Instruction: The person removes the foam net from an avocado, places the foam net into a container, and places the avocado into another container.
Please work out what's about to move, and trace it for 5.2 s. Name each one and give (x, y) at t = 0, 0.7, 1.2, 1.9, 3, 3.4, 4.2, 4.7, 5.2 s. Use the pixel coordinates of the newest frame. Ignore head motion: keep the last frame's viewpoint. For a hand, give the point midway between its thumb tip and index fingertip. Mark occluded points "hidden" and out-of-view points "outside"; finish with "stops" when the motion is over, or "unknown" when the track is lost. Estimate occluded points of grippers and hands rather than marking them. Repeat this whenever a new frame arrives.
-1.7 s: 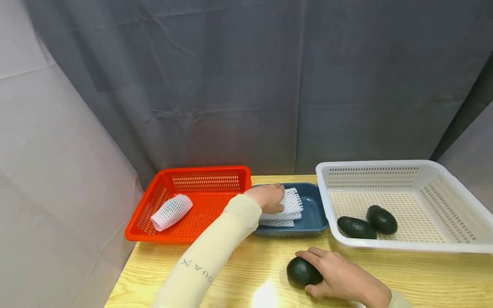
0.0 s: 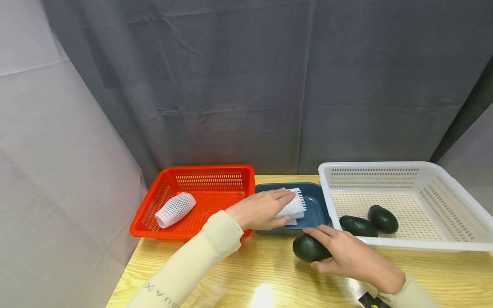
dark green avocado: (313, 248) (326, 229) (341, 219) (362, 205) (394, 205) (400, 205) (405, 207) (409, 211) (405, 221)
left hand: (298, 206) (311, 205) (324, 202) (342, 195) (364, 200) (370, 200) (378, 204) (375, 204) (374, 205)
right hand: (314, 243) (326, 226) (338, 217) (360, 207) (392, 206) (397, 206) (408, 210) (413, 216) (408, 222)

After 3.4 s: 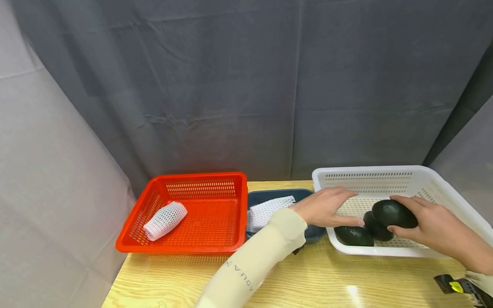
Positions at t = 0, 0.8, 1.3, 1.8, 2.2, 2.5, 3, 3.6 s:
dark green avocado: (395, 215) (401, 216) (404, 220) (400, 229) (401, 231) (403, 226) (403, 226) hidden
left hand: (365, 207) (373, 210) (370, 211) (369, 212) (366, 211) (362, 210) (350, 200) (330, 193)
right hand: (392, 213) (403, 215) (409, 222) (403, 228) (403, 229) (403, 223) (390, 211) (360, 205)

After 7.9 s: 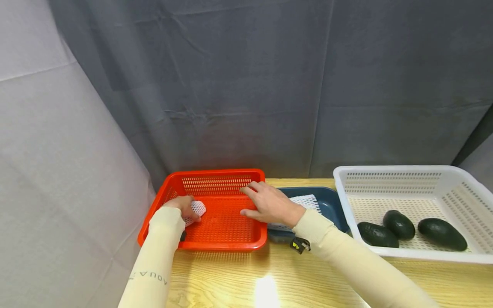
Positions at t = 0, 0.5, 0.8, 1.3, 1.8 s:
dark green avocado: (192, 212) (195, 211) (199, 204) (209, 195) (224, 188)
white foam net sleeve: (194, 211) (197, 210) (201, 204) (212, 194) (226, 187)
left hand: (206, 209) (208, 209) (213, 201) (223, 194) (236, 187)
right hand: (248, 201) (242, 206) (244, 205) (251, 201) (263, 196)

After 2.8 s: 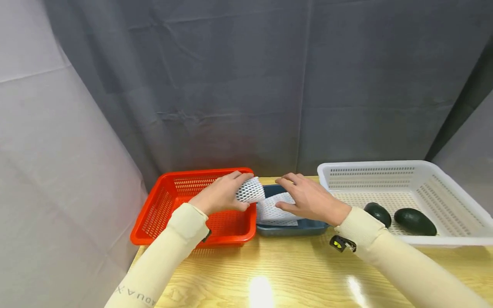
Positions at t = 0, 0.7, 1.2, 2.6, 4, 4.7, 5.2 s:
dark green avocado: (246, 191) (270, 210) (280, 223) (290, 262) stops
white foam net sleeve: (249, 191) (272, 210) (283, 223) (291, 262) (288, 266) stops
left hand: (259, 189) (281, 206) (290, 220) (300, 257) (296, 261) (293, 259) (291, 259)
right hand: (283, 193) (297, 206) (307, 223) (309, 255) (301, 263) stops

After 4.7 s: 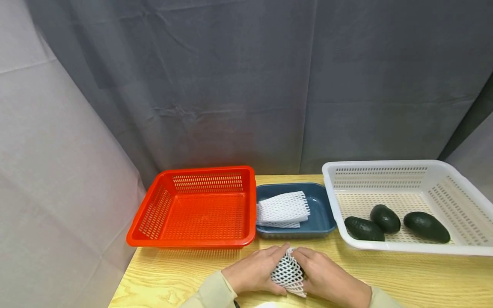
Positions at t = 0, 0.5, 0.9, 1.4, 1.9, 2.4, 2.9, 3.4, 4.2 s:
dark green avocado: (290, 271) (290, 271) (298, 272) (299, 272) (302, 271) (314, 271) (321, 273) (325, 274) (325, 274)
white foam net sleeve: (287, 271) (287, 272) (289, 273) (289, 273) (290, 271) (289, 269) (286, 260) (295, 243) (296, 208)
left hand: (294, 264) (292, 264) (293, 263) (293, 263) (293, 262) (292, 260) (289, 252) (295, 234) (297, 202)
right hand: (304, 266) (305, 268) (308, 269) (307, 270) (307, 268) (316, 267) (323, 271) (327, 272) (327, 273)

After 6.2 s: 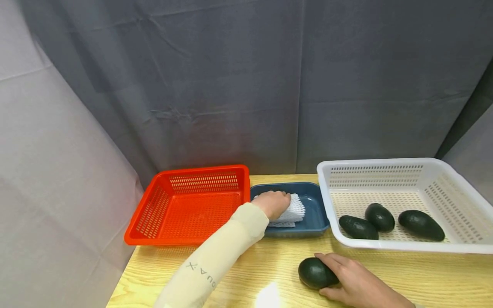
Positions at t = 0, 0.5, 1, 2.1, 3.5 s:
dark green avocado: (319, 273) (319, 273) (318, 274) (322, 263) (337, 220)
white foam net sleeve: (290, 208) (290, 210) (291, 210) (287, 218) (287, 218)
left hand: (292, 201) (291, 206) (294, 206) (298, 201) (316, 188)
right hand: (321, 271) (321, 270) (320, 271) (324, 259) (340, 220)

